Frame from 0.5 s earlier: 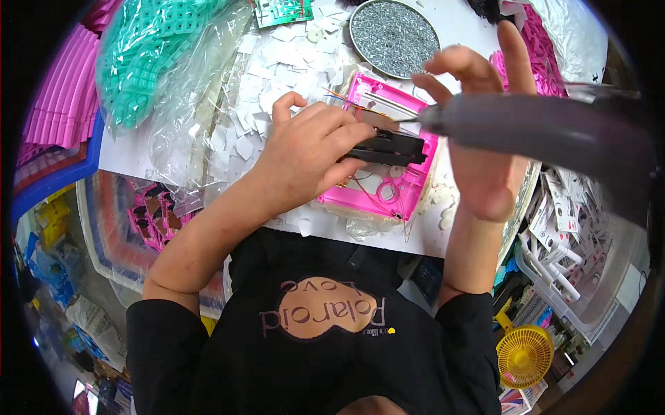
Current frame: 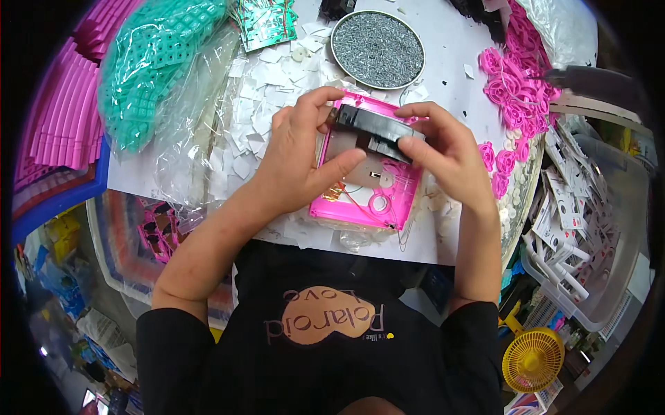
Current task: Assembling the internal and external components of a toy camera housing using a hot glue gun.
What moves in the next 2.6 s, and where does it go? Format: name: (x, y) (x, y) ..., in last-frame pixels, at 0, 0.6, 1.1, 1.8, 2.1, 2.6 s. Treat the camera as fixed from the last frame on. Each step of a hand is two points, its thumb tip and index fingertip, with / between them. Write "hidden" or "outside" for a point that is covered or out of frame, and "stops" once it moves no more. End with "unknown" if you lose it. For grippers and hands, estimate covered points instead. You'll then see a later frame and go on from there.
black plastic camera component: (376, 130) (386, 118) (384, 116) (384, 116) (384, 116) (390, 119)
gray electric screwdriver: (597, 83) (597, 83) (597, 83) (561, 188) (558, 213) (536, 113)
left hand: (362, 158)/(344, 94) (357, 161)/(367, 112) (367, 57)/(369, 54) (388, 166)/(396, 156) (395, 176)/(401, 168) (371, 148)/(371, 118)
right hand: (399, 142)/(398, 122) (404, 138)/(409, 114) (469, 122)/(482, 26) (546, 194)/(557, 76) (541, 231)/(563, 105) (474, 86)/(489, 60)

